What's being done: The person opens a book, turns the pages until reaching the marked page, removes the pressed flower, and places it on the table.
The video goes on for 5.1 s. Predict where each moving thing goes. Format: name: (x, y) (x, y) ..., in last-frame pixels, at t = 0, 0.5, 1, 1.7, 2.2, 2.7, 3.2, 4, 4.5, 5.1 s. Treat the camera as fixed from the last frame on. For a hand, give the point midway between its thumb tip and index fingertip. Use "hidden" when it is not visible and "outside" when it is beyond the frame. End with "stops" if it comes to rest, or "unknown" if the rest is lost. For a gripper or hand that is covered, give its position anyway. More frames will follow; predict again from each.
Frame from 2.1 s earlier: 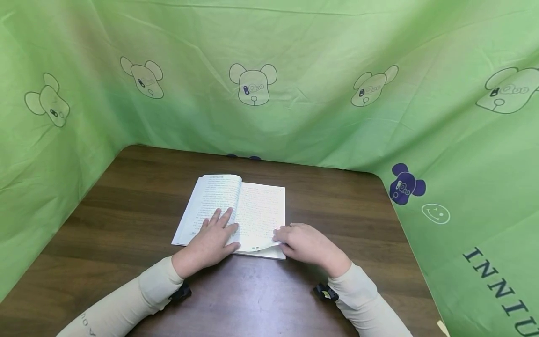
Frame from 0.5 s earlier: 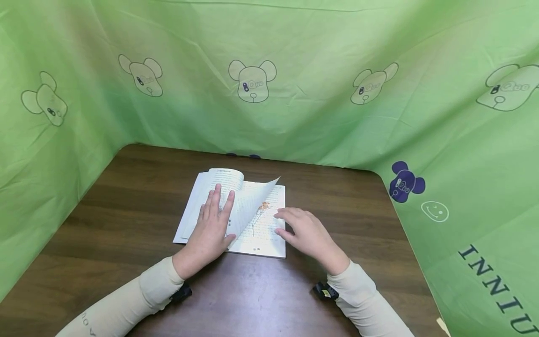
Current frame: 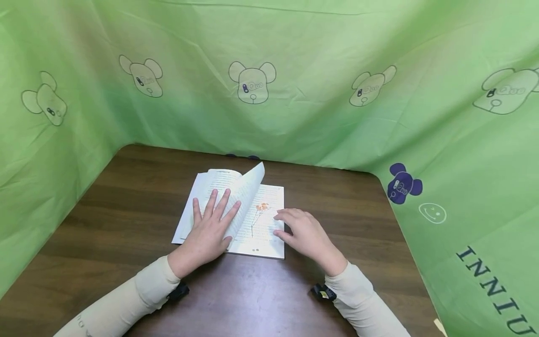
pressed orange flower: (259, 214) (259, 214) (259, 214) (259, 214) (259, 211) (251, 206) (247, 211) (247, 208) (257, 201) (273, 194)
right hand: (288, 225) (278, 225) (270, 228) (267, 232) (269, 230) (274, 225) (276, 225) (281, 218) (290, 214) (305, 209)

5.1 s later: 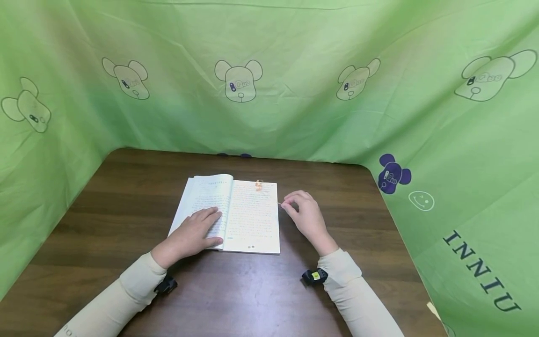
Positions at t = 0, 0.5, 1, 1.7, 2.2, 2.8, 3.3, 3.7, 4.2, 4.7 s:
pressed orange flower: (265, 191) (282, 191) (292, 193) (296, 199) stops
right hand: (298, 204) (312, 204) (322, 207) (327, 211) (325, 215) (325, 216) (323, 217) (324, 211) (320, 206) (304, 210)

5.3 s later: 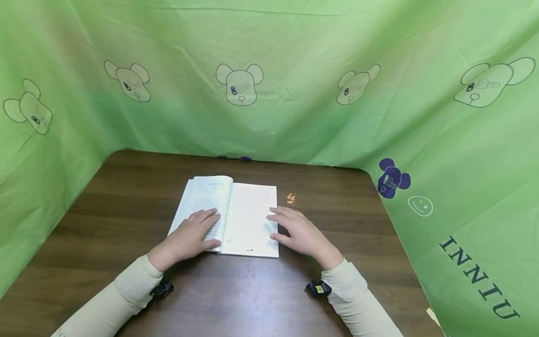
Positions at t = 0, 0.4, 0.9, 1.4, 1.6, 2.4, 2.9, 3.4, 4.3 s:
left hand: (233, 229) (232, 229) (229, 232) (227, 236) (224, 235) (220, 232) (223, 229) (227, 219) (220, 207)
right hand: (283, 227) (277, 234) (273, 242) stops

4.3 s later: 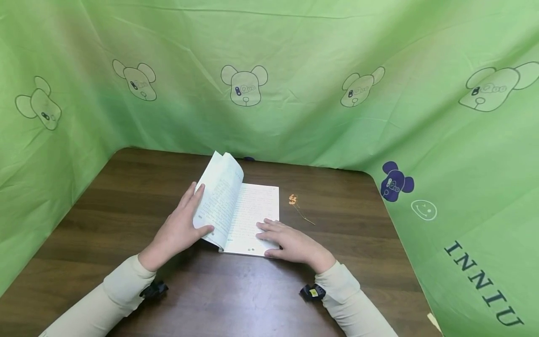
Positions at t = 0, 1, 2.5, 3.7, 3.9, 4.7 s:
yellow paperback book: (233, 210) (235, 210) (249, 215) stops
left hand: (222, 206) (215, 195) (252, 210) (275, 234) (276, 237) (276, 250)

